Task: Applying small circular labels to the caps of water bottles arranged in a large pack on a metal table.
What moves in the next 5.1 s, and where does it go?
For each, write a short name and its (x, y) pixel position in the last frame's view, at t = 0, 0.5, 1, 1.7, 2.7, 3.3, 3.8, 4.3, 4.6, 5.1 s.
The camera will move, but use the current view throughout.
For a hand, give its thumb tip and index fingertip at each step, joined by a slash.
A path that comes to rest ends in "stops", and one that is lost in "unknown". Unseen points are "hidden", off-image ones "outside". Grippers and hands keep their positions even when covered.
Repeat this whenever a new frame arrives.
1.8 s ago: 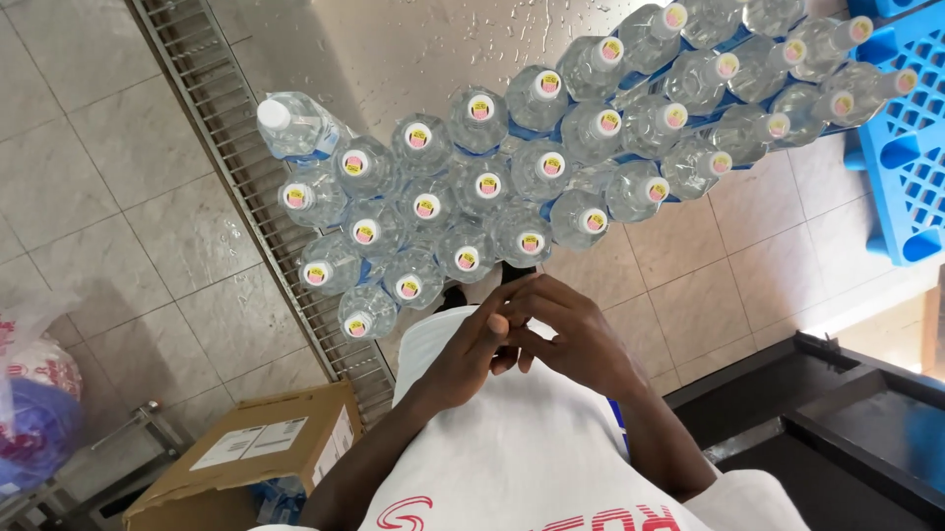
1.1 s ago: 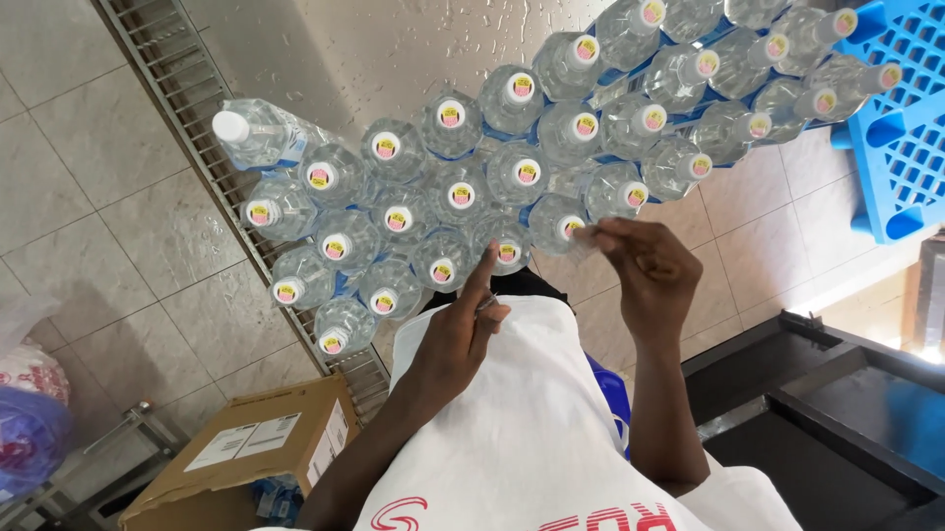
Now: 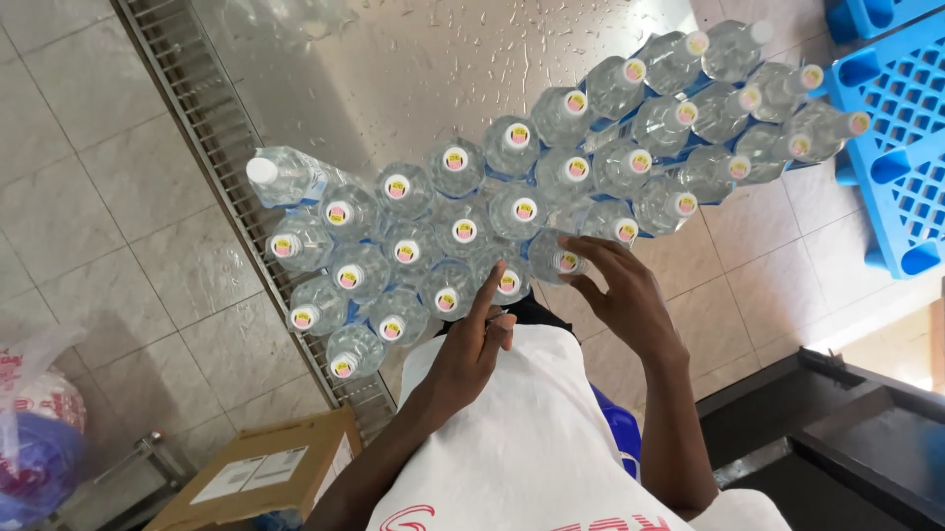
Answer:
stack of clear plastic cap seals: (496, 316) (493, 319) (489, 320) (460, 355) (456, 363) (453, 353) (452, 352) (458, 341) (459, 340) (486, 341)
clear plastic cap seal: hidden hidden hidden hidden (511, 313) (523, 204) (521, 210) (518, 202) hidden hidden
left hand: (504, 315)/(500, 263) (502, 316)/(499, 265) (495, 316)/(493, 263) (454, 347)/(464, 276) (462, 359)/(484, 302) (447, 343)/(472, 297) (449, 335)/(484, 293) (453, 327)/(484, 282) (442, 327)/(465, 258) (472, 327)/(495, 262)
right hand: (570, 278)/(563, 244) (568, 279)/(553, 248) (574, 282)/(552, 243) (556, 301)/(554, 252) (524, 307)/(516, 285) (531, 198)/(519, 181) (520, 229)/(511, 197) (521, 219)/(504, 202) (492, 303)/(478, 266) (479, 337)/(456, 318)

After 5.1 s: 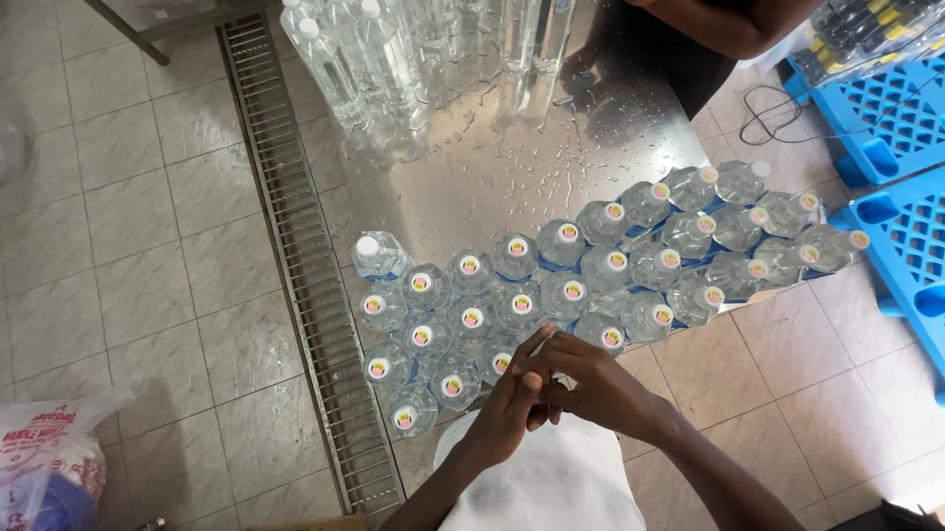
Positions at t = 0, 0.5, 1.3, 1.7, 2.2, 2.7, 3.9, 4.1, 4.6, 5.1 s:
stack of clear plastic cap seals: (543, 392) (521, 397) (514, 404) (504, 408) (518, 397) (538, 378) (538, 393) (534, 398) (527, 396) (535, 386)
clear plastic cap seal: (540, 347) (546, 367) (577, 219) (571, 232) (570, 232) (570, 232) hidden hidden hidden hidden
left hand: (534, 374)/(551, 327) (521, 378)/(542, 350) (510, 379)/(543, 359) (499, 382)/(534, 362) (504, 363)/(547, 348) (514, 343)/(559, 327) (529, 366)/(567, 348) (526, 370)/(563, 350) (517, 368)/(555, 349) (510, 352)/(555, 331)
right hand: (535, 391)/(517, 370) (552, 368)/(535, 337) (580, 214)/(575, 205) (570, 241)/(571, 235) (574, 250)/(562, 210) (525, 388)/(527, 362) (636, 186)/(622, 174) (623, 199)/(613, 192) (619, 226)/(628, 216) (602, 280)/(603, 257)

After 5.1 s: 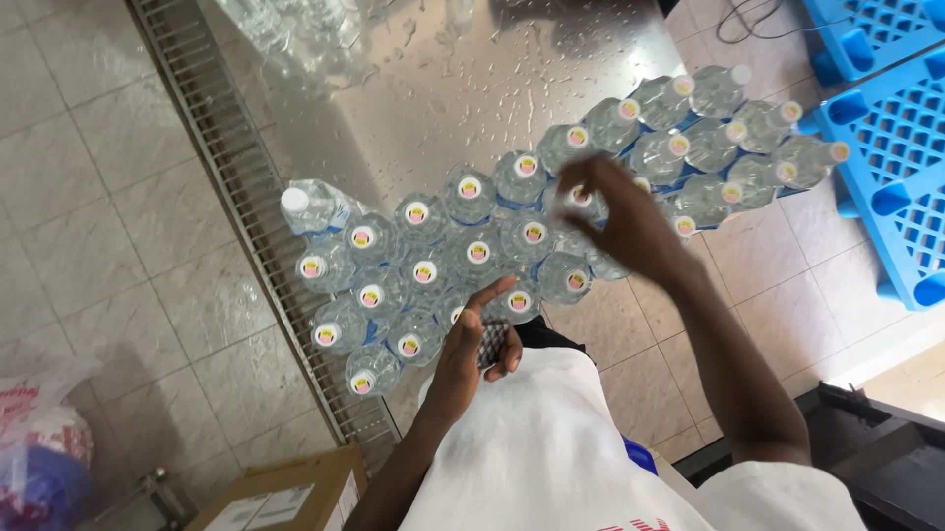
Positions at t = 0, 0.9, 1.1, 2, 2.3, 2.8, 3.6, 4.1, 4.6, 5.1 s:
stack of clear plastic cap seals: (492, 344) (493, 356) (477, 367) (466, 392) (517, 385) (602, 359) (613, 330) (603, 311) (638, 301) (655, 292)
clear plastic cap seal: hidden (565, 207) (578, 190) (582, 203) (582, 203) hidden hidden hidden hidden hidden
left hand: (461, 312)/(512, 280) (484, 334)/(513, 301) (467, 345)/(500, 308) (444, 362)/(497, 333) (491, 368)/(531, 324) (606, 332)/(627, 306) (596, 313)/(608, 281) (589, 290)/(610, 262) (619, 275)/(643, 250) (652, 269)/(674, 251)
right hand: (560, 221)/(560, 195) (584, 199)/(570, 192) (581, 181)/(568, 169) (569, 239)/(566, 195) (501, 404)/(501, 374) (621, 347)/(608, 306) (654, 244)/(644, 237) (650, 258)/(648, 245) (639, 321)/(638, 278) (672, 278)/(661, 242)

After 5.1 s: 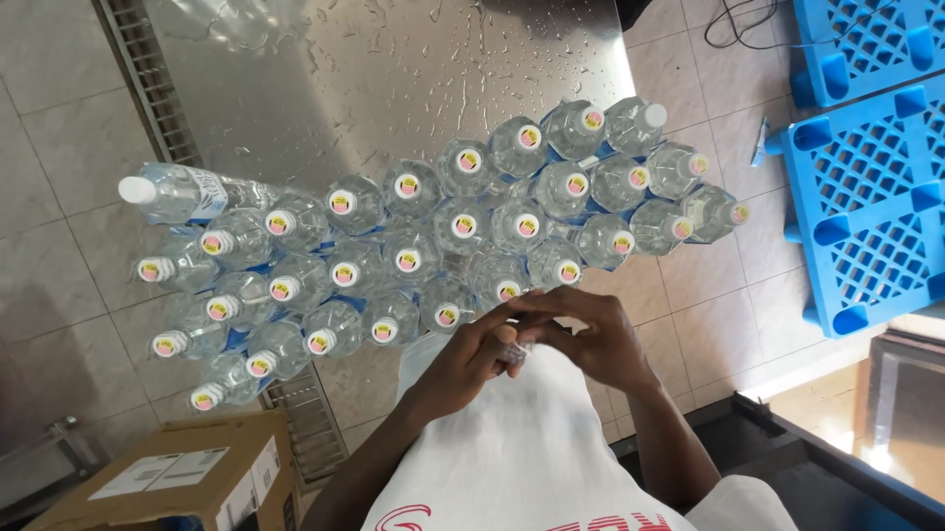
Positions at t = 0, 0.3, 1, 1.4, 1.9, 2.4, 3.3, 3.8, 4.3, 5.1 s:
stack of clear plastic cap seals: (506, 348) (486, 327) (485, 330) (491, 337) (496, 336) (504, 339) (478, 335) (459, 331) (460, 330) (481, 338)
left hand: (504, 326)/(538, 305) (478, 303)/(514, 275) (474, 305)/(517, 283) (482, 312)/(528, 294) (484, 311)/(531, 292) (484, 310)/(525, 274) (468, 309)/(506, 273) (439, 305)/(486, 273) (439, 304)/(488, 272) (456, 308)/(518, 286)
right hand: (522, 339)/(513, 301) (575, 256)/(566, 236) (567, 291)/(565, 258) (569, 289)/(554, 255) (571, 290)/(550, 270) (515, 365)/(516, 317) (538, 227)/(530, 199) (530, 243)/(519, 225) (536, 244)/(515, 212) (478, 339)/(472, 317)

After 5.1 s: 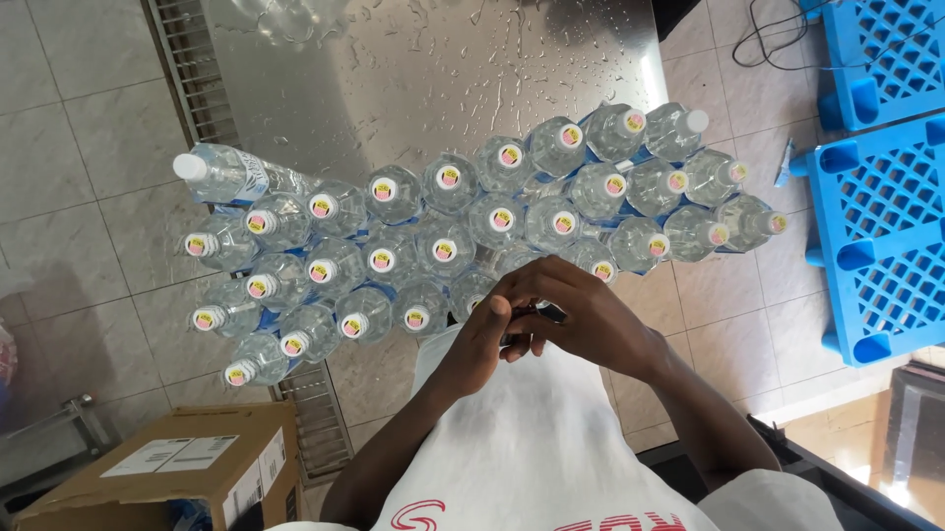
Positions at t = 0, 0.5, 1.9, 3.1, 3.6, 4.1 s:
stack of clear plastic cap seals: (515, 327) (505, 316) (501, 316) (539, 332) stops
left hand: (494, 295)/(553, 279) (497, 288)/(532, 259) (471, 287)/(526, 258) (533, 311)/(576, 292) stops
right hand: (512, 328)/(508, 306) (566, 242)/(554, 225) (525, 313)/(522, 274) (677, 242)/(672, 233) (695, 232)/(702, 225) (652, 254)/(660, 251)

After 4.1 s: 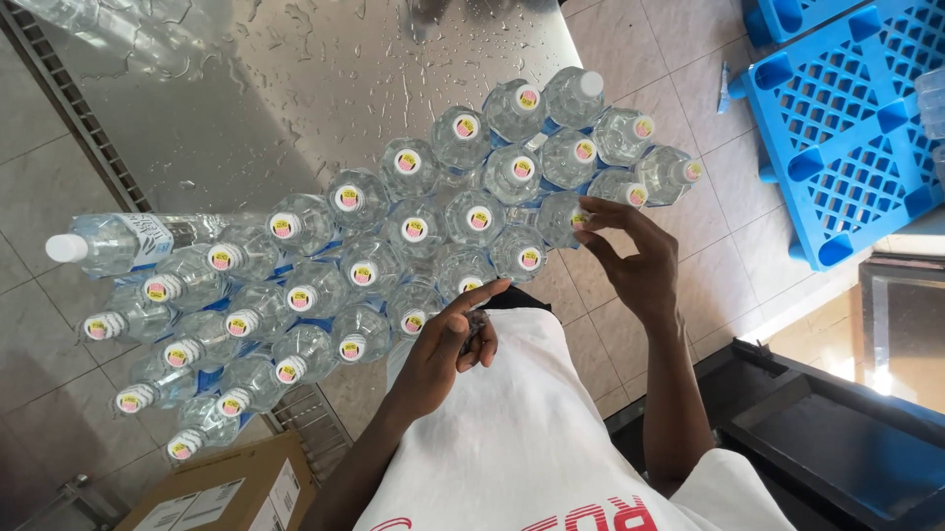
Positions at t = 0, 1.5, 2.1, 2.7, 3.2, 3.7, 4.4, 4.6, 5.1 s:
stack of clear plastic cap seals: (472, 333) (487, 335) (478, 329) (454, 333) (454, 335) (464, 338) (483, 311) (487, 309) (497, 289)
clear plastic cap seal: hidden hidden (492, 300) (517, 166) (517, 172) (517, 172) hidden hidden hidden
left hand: (457, 313)/(505, 282) (464, 314)/(511, 272) (464, 312)/(500, 274) (434, 312)/(476, 271) (440, 314)/(479, 272) (430, 309)/(486, 261) (466, 290)/(510, 256) (471, 284)/(515, 251) (480, 266)/(525, 237)
right hand: (575, 230)/(580, 226) (494, 354)/(497, 312) (510, 297)/(497, 265) (529, 163)/(508, 153) (523, 192)/(503, 155) (454, 341)/(448, 319) (599, 131)/(596, 122) (585, 118)/(576, 108) (588, 166)/(586, 127)

